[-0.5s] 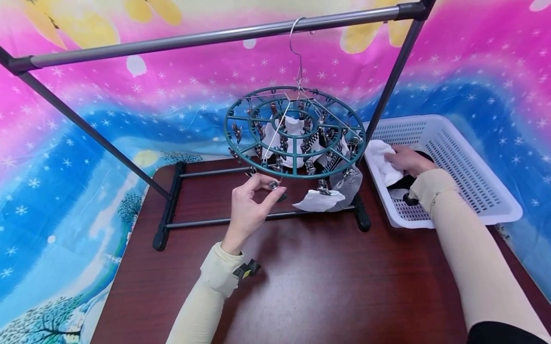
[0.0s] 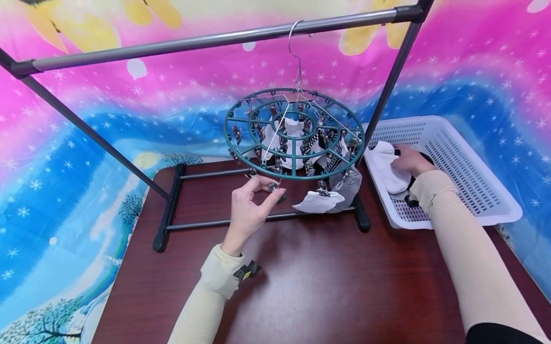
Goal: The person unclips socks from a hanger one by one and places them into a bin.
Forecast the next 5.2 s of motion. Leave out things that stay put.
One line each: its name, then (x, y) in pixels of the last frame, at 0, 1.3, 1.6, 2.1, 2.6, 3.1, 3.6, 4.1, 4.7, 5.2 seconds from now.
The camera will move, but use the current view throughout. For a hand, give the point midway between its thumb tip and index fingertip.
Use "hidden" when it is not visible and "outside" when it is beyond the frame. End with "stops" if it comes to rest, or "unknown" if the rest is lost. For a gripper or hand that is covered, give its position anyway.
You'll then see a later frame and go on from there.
white ankle sock: (319, 202) (319, 202) (319, 202) (319, 202) (319, 202) (319, 202) (319, 202) (319, 202) (293, 203) (299, 205)
left hand: (284, 188) (284, 187) (284, 187) (283, 187) (283, 185) (279, 185) (269, 181) (263, 178) (259, 176) (263, 180)
right hand: (400, 153) (397, 155) (395, 156) (394, 158) (394, 157) (395, 143) (397, 119) (338, 187) (305, 202) (310, 203)

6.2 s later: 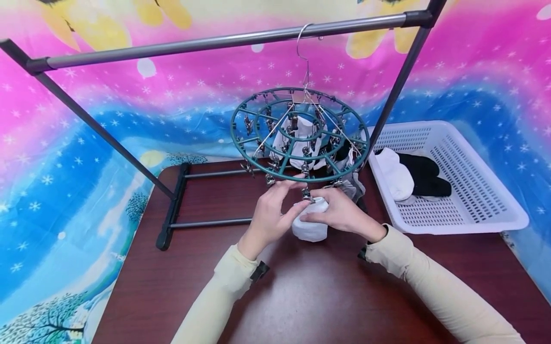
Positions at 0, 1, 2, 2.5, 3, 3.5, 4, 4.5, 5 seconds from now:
white ankle sock: (310, 221) (322, 209) (326, 211) (325, 210) (329, 214) (342, 217) (368, 209) (399, 187) (421, 169)
left hand: (308, 192) (297, 191) (297, 193) (292, 190) (288, 187) (285, 184) (282, 182) stops
right hand: (305, 211) (323, 210) (327, 209) (328, 211) (331, 217) (343, 220) (368, 212) (399, 179) (419, 158)

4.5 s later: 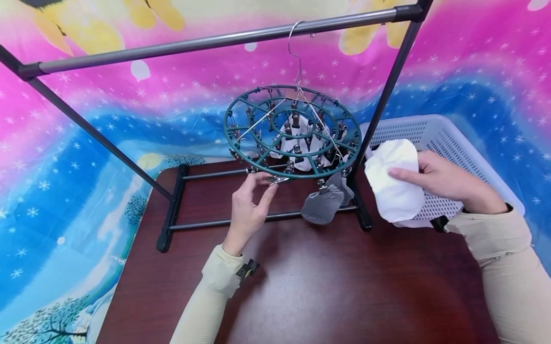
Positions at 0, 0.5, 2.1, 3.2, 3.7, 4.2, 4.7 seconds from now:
white ankle sock: (394, 181) (416, 162) hidden (425, 166) stops
right hand: (395, 174) (415, 153) unknown

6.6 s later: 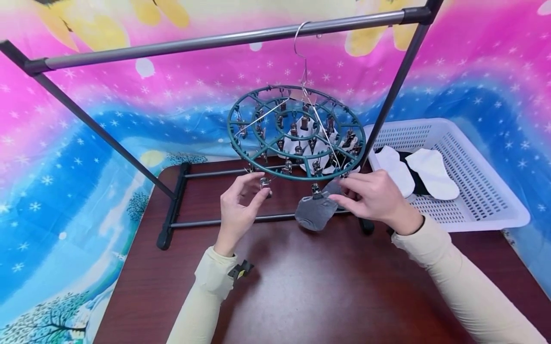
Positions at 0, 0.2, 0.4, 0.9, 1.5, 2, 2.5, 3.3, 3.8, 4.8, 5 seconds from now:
left hand: (269, 182) (270, 184) (273, 185) (282, 190) (291, 200) (302, 180) (287, 172) (262, 162) (270, 171) (299, 193) (294, 194)
right hand: (336, 193) (322, 196) (318, 200) (318, 212) (313, 209) (311, 211) (318, 221) (315, 224) (318, 226) (320, 225) (322, 223)

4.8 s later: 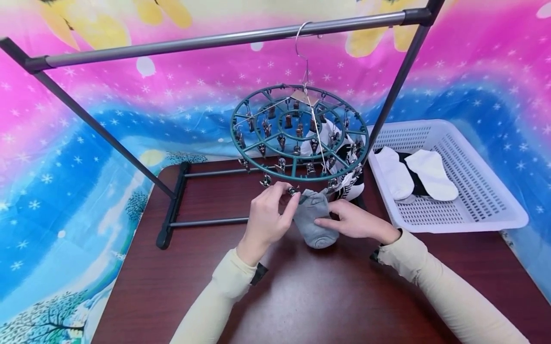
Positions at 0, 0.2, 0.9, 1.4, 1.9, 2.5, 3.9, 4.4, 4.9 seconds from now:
gray ankle sock: (315, 219) (316, 217) (315, 217) (314, 218) (319, 218) (324, 230) (410, 181) (412, 163) (402, 160)
left hand: (299, 193) (295, 194) (292, 193) (292, 193) (285, 189) (282, 187) stops
right hand: (320, 225) (322, 223) (322, 222) (326, 223) (333, 225) (329, 238) (410, 176) (404, 153) (393, 151)

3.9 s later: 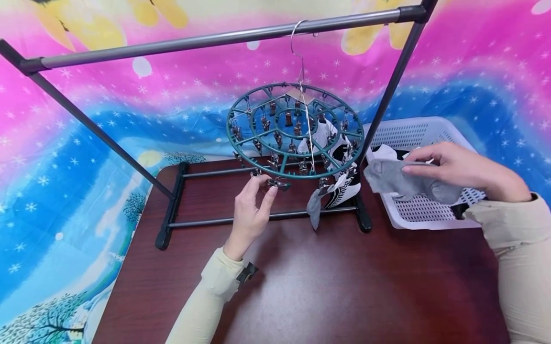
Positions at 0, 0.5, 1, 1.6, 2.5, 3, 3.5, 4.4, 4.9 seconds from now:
gray ankle sock: (408, 179) (409, 160) (400, 158) (402, 157) (401, 156) (398, 155) (402, 157) stops
left hand: (277, 183) (278, 185) (277, 184) (275, 184) (274, 184) (274, 183) (275, 183) (259, 176) (251, 171)
right hand: (408, 174) (402, 151) (390, 149) (408, 146) (423, 144) (418, 150) (416, 145) (372, 171) (325, 196)

